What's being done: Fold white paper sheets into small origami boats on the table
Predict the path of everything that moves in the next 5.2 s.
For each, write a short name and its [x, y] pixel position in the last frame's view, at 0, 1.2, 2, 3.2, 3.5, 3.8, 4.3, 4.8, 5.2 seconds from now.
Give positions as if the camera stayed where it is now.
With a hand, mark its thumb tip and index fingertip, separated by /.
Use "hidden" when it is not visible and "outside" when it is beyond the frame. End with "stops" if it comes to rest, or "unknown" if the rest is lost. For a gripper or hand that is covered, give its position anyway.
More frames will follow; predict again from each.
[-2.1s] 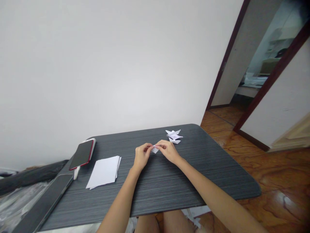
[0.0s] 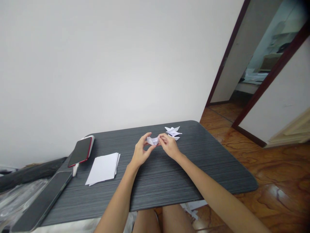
left hand: [154, 146]/[151, 135] [155, 148]/[155, 142] [154, 146]/[156, 145] [154, 144]/[153, 140] [154, 144]/[152, 139] [154, 144]/[151, 140] [154, 143]/[155, 143] [154, 145]/[153, 149] [154, 145]/[154, 145]
right hand: [158, 139]/[157, 139] [159, 146]/[154, 144] [156, 146]/[156, 145] [155, 144]/[155, 142] [155, 143]/[155, 142] [155, 143]/[155, 142] [155, 144]/[155, 143] stops

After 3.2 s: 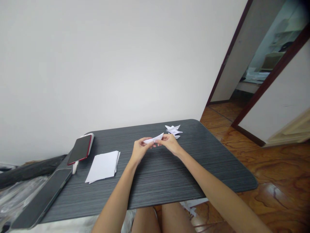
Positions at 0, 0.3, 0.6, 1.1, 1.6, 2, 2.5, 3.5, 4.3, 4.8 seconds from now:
white origami paper boat: [154, 139] [154, 140] [154, 139] [154, 140] [153, 141] [155, 140] [154, 140] [153, 146] stops
left hand: [154, 142]/[153, 139] [154, 142]/[152, 138] [154, 142]/[152, 139] [155, 142]/[155, 142] [154, 143]/[153, 147] [155, 143]/[155, 144] [148, 137]/[151, 144] [155, 144]/[154, 145] [151, 145]/[152, 147] [150, 144]/[150, 147]
right hand: [155, 142]/[155, 141] [156, 142]/[155, 140] [156, 142]/[155, 140] [155, 143]/[155, 142] [155, 141]/[156, 142] [155, 143]/[157, 143] [159, 134]/[158, 141] [154, 144]/[155, 147] [158, 144]/[159, 148] [159, 144]/[159, 147]

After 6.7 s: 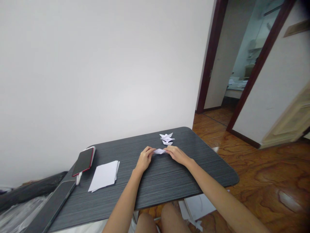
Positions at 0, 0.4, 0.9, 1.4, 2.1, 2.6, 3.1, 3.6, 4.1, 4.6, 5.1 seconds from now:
white origami paper boat: [159, 151] [160, 151] [161, 152] [163, 149] [163, 147] [157, 147] [167, 147] stops
white paper sheet: [105, 175] [105, 175] [105, 175] [105, 175] [105, 175] [104, 174] [105, 173] [103, 172] [125, 148] [146, 140] [147, 149]
left hand: [153, 152]/[157, 150] [154, 153]/[158, 152] [156, 154]/[160, 156] [124, 162]/[128, 159] [101, 188]/[104, 180] [99, 185]/[104, 180] [102, 183]/[104, 181] [98, 181]/[98, 180] [117, 149]/[116, 147] [139, 141]/[138, 141] [135, 141]/[140, 146]
right hand: [167, 151]/[162, 151] [167, 152]/[162, 151] [166, 152]/[162, 152] [171, 146]/[168, 144] [172, 147]/[171, 147] [166, 142]/[165, 144] [176, 146]/[174, 146] [175, 144]/[174, 146] [147, 153]/[147, 144] [152, 141]/[150, 139] [153, 146]/[149, 143]

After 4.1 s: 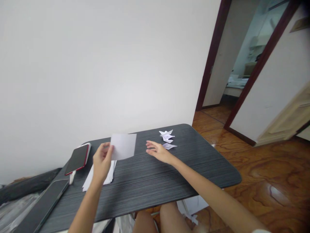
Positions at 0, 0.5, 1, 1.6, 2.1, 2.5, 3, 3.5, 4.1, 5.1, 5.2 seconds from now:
white paper sheet: [123, 146] [145, 137] [145, 146] [144, 141] [144, 151] [147, 151] [148, 151] [147, 151] [146, 149] [144, 146] [144, 147]
left hand: [114, 147]/[113, 145] [138, 139]/[136, 139] [133, 138]/[139, 144] [142, 142]/[144, 144] [145, 143]/[148, 141] [148, 145]/[149, 143] [148, 144]/[149, 144] [145, 144]/[147, 144] [144, 142]/[145, 143] [140, 141]/[141, 141] [139, 140]/[140, 141]
right hand: [147, 151]/[146, 142] [151, 138]/[149, 137] [153, 144]/[149, 141] [153, 141]/[151, 136] [150, 148]/[150, 148] [150, 143]/[149, 146] [150, 144]/[150, 146] [150, 142]/[149, 140] [147, 147]/[147, 148] [147, 147]/[148, 150] [147, 148]/[149, 151]

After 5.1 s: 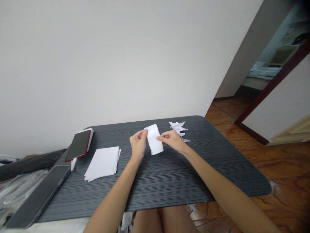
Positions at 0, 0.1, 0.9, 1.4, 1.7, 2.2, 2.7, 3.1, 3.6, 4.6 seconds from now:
white paper sheet: [154, 139] [154, 139] [151, 136] [158, 145] [157, 148] [156, 146] [157, 135] [159, 141] [159, 137] [158, 135]
left hand: [148, 131]/[148, 131] [147, 131]/[148, 131] [142, 130]/[143, 129] [153, 138]/[161, 133] [155, 140]/[156, 142] [148, 137]/[151, 136] [152, 134]/[151, 135] [151, 136]/[152, 135] [155, 140]/[155, 129] [154, 136]/[155, 132]
right hand: [156, 139]/[157, 142] [156, 140]/[158, 143] [160, 136]/[156, 140] [158, 140]/[162, 148] [159, 142]/[158, 148] [164, 142]/[166, 147] [159, 137]/[157, 135] [161, 138]/[157, 137] [163, 135]/[157, 128] [161, 134]/[157, 131]

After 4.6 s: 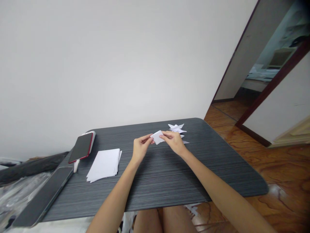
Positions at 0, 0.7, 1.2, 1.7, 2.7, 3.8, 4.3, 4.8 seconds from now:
white paper sheet: [157, 137] [157, 138] [159, 140] [160, 142] [143, 141] [158, 140] [156, 138] [160, 139]
left hand: [154, 138]/[154, 134] [153, 138]/[153, 134] [154, 139]/[154, 136] [155, 141]/[155, 138] [141, 133]/[140, 139] [153, 140]/[154, 134] [152, 139]/[153, 139] [153, 139]/[153, 139]
right hand: [160, 136]/[157, 133] [159, 136]/[157, 133] [160, 136]/[158, 136] [161, 135]/[159, 136] [158, 139]/[161, 146] [159, 135]/[159, 142] [156, 142]/[154, 138] [159, 134]/[159, 134]

